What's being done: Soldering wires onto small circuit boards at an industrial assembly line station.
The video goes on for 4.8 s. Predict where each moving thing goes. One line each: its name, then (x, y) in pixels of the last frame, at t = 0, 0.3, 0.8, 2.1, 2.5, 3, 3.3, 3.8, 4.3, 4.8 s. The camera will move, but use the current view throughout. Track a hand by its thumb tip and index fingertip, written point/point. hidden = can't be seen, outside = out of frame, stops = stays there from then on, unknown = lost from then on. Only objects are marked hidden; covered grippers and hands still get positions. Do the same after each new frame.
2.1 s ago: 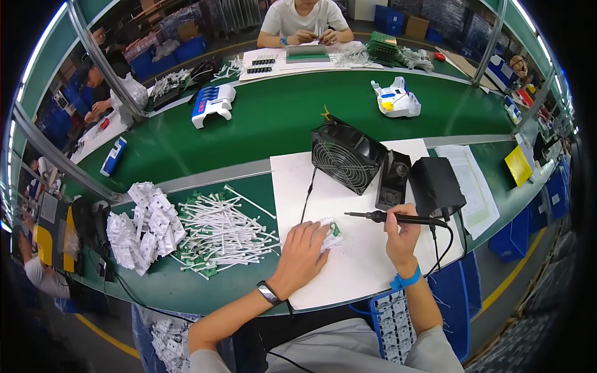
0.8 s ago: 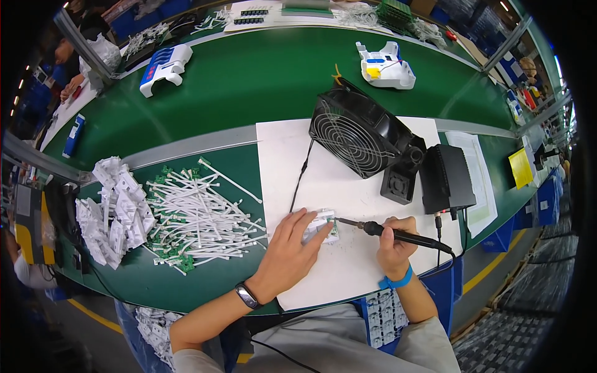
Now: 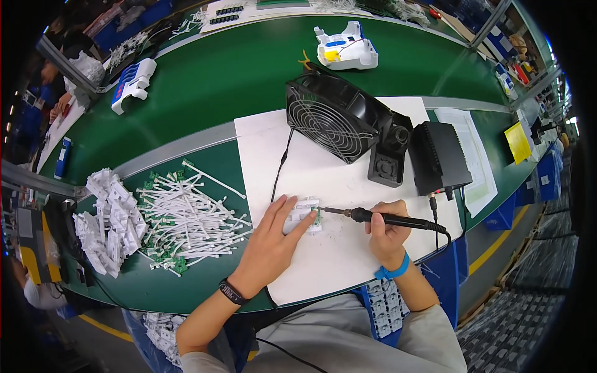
black soldering iron: (379, 218) (386, 218) (375, 227) (385, 223) (374, 229) (373, 227) (385, 225) (384, 224) (384, 224) (401, 227)
white plastic housing with green circuit board: (303, 215) (302, 216) (301, 213) (319, 219) stops
left hand: (286, 236)/(312, 214) (285, 235)/(311, 213) (284, 233)/(309, 213) (319, 247)/(320, 219) (326, 245)/(318, 221) stops
right hand: (371, 212)/(376, 211) (380, 211)/(384, 212) (362, 222)/(369, 220) (380, 215)/(391, 219) (366, 220)/(379, 224) (364, 219)/(377, 222) (382, 214)/(390, 220) (382, 213)/(391, 220) (378, 215)/(390, 219) (402, 218)/(408, 222)

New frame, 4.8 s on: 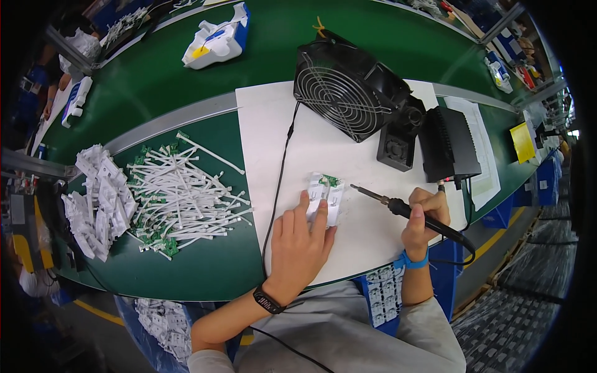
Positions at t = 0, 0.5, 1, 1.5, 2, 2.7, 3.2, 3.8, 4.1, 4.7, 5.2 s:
black soldering iron: (411, 214) (446, 142) (424, 130) (423, 123) stops
white plastic housing with green circuit board: (325, 199) (324, 200) (322, 203) (270, 207) (217, 47) (200, 50) (208, 105) (225, 123) stops
left hand: (328, 229)/(322, 203) (328, 232)/(321, 205) (329, 234)/(320, 207) (286, 227)/(270, 201) (239, 78)/(210, 58) (210, 61)/(206, 62) (211, 134)/(204, 141) (205, 102)/(216, 103) (143, 149)/(131, 137) (124, 187)/(105, 177) (128, 188)/(110, 178)
right hand: (413, 204)/(418, 209) (444, 131)/(448, 139) (414, 125)/(417, 119) (389, 197)/(393, 189) (371, 197)/(371, 197) (369, 196)/(369, 196) (369, 196)/(369, 196) (353, 210)/(356, 202) (317, 282)/(313, 253) (319, 356)/(307, 356) (314, 335)/(307, 331)

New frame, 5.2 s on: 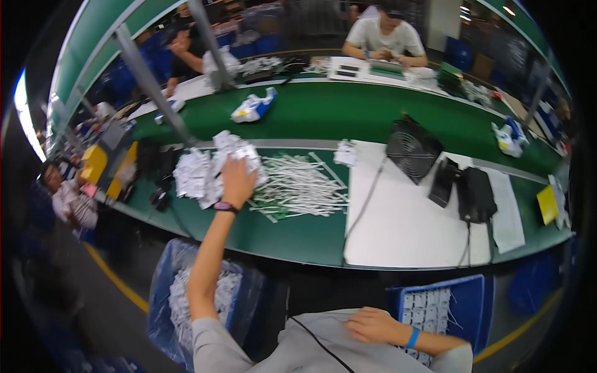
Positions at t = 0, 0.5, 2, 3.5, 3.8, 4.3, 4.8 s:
left hand: (260, 171)/(248, 157) (266, 166)/(249, 149) (217, 269)/(203, 265) (234, 205)/(223, 190) (265, 172)/(254, 153) (273, 176)/(260, 161) (268, 159)/(250, 143)
right hand: (352, 334)/(349, 327) (377, 314)/(376, 308) (406, 345)/(399, 351) (343, 240)/(336, 235) (316, 187)/(312, 181) (288, 192)/(288, 185) (304, 162)/(304, 162)

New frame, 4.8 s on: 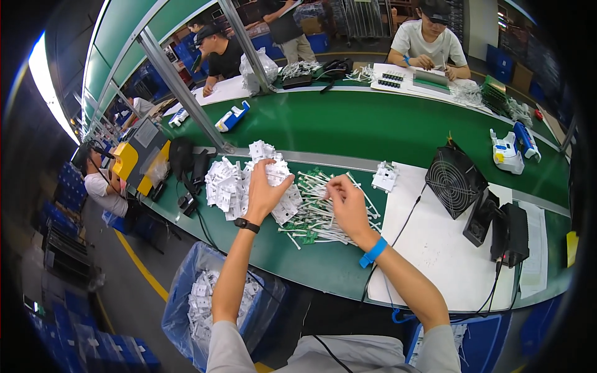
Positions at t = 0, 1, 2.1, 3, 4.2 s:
white plastic housing: (277, 173) (323, 179) (327, 184) (339, 186) (397, 217)
small green circuit board with white cable: (328, 193) (337, 171) (341, 173) (349, 173) (407, 211)
left hand: (291, 180)/(273, 161) (330, 177)/(318, 165) (334, 172)/(326, 172) (339, 184)/(338, 172) (406, 213)/(402, 197)
right hand: (328, 188)/(328, 188) (346, 179)/(344, 177) (351, 177)/(355, 176) (355, 177)/(355, 170) (440, 245)/(442, 243)

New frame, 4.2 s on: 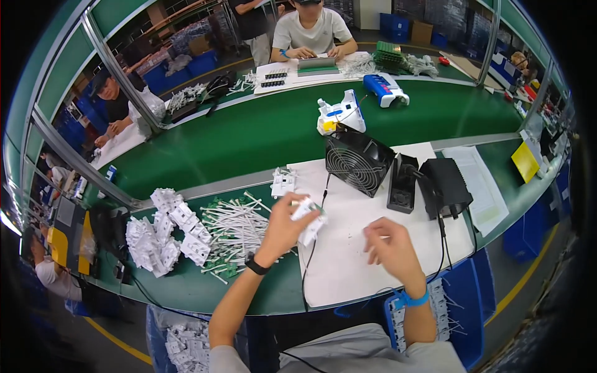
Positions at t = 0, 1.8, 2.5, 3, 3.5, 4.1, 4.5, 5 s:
black soldering iron: (422, 179) (388, 212) (386, 212) (384, 212) (383, 212) (394, 214) stops
white plastic housing: (309, 220) (343, 209) stops
small green circuit board with white cable: (318, 210) (351, 206) stops
left hand: (318, 213)/(308, 197) (341, 223)/(348, 210) stops
right hand: (365, 232)/(368, 228) (384, 212)/(388, 211) (382, 213)/(386, 211) (382, 215)/(385, 212) (381, 214)/(386, 212) (389, 216)/(394, 214) (385, 218)/(390, 217) (385, 218)/(388, 218)

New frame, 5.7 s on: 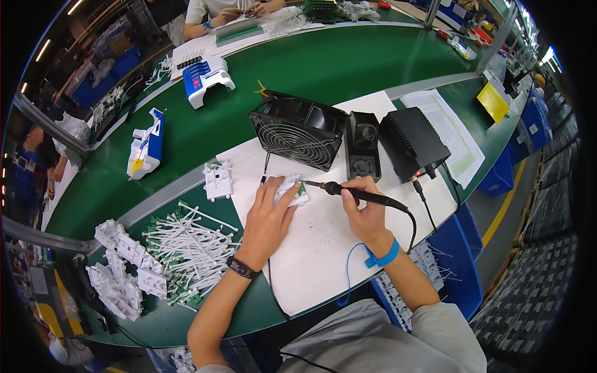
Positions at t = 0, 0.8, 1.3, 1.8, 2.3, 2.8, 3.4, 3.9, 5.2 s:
black soldering iron: (354, 192) (361, 191) (351, 189) (346, 188) (343, 187) (348, 185) (361, 185) (361, 187) (400, 146)
white plastic housing: (291, 190) (301, 188) (301, 190) (299, 184) (299, 184) (300, 184) (300, 183) hidden (301, 183)
small green circuit board with white cable: (301, 187) (305, 176) (304, 177) (306, 170) (305, 169) (305, 169) (306, 168) hidden (305, 170)
left hand: (292, 207)/(297, 185) (299, 203)/(298, 174) (303, 209)/(299, 188) (306, 204)/(297, 186) unknown
right hand: (341, 190)/(345, 188) (347, 189)/(354, 184) (338, 185)/(345, 184) (333, 185)/(341, 184) (331, 185)/(337, 183) (335, 181)/(340, 181) (351, 179)/(355, 181) (349, 180)/(354, 182) (401, 144)/(402, 145)

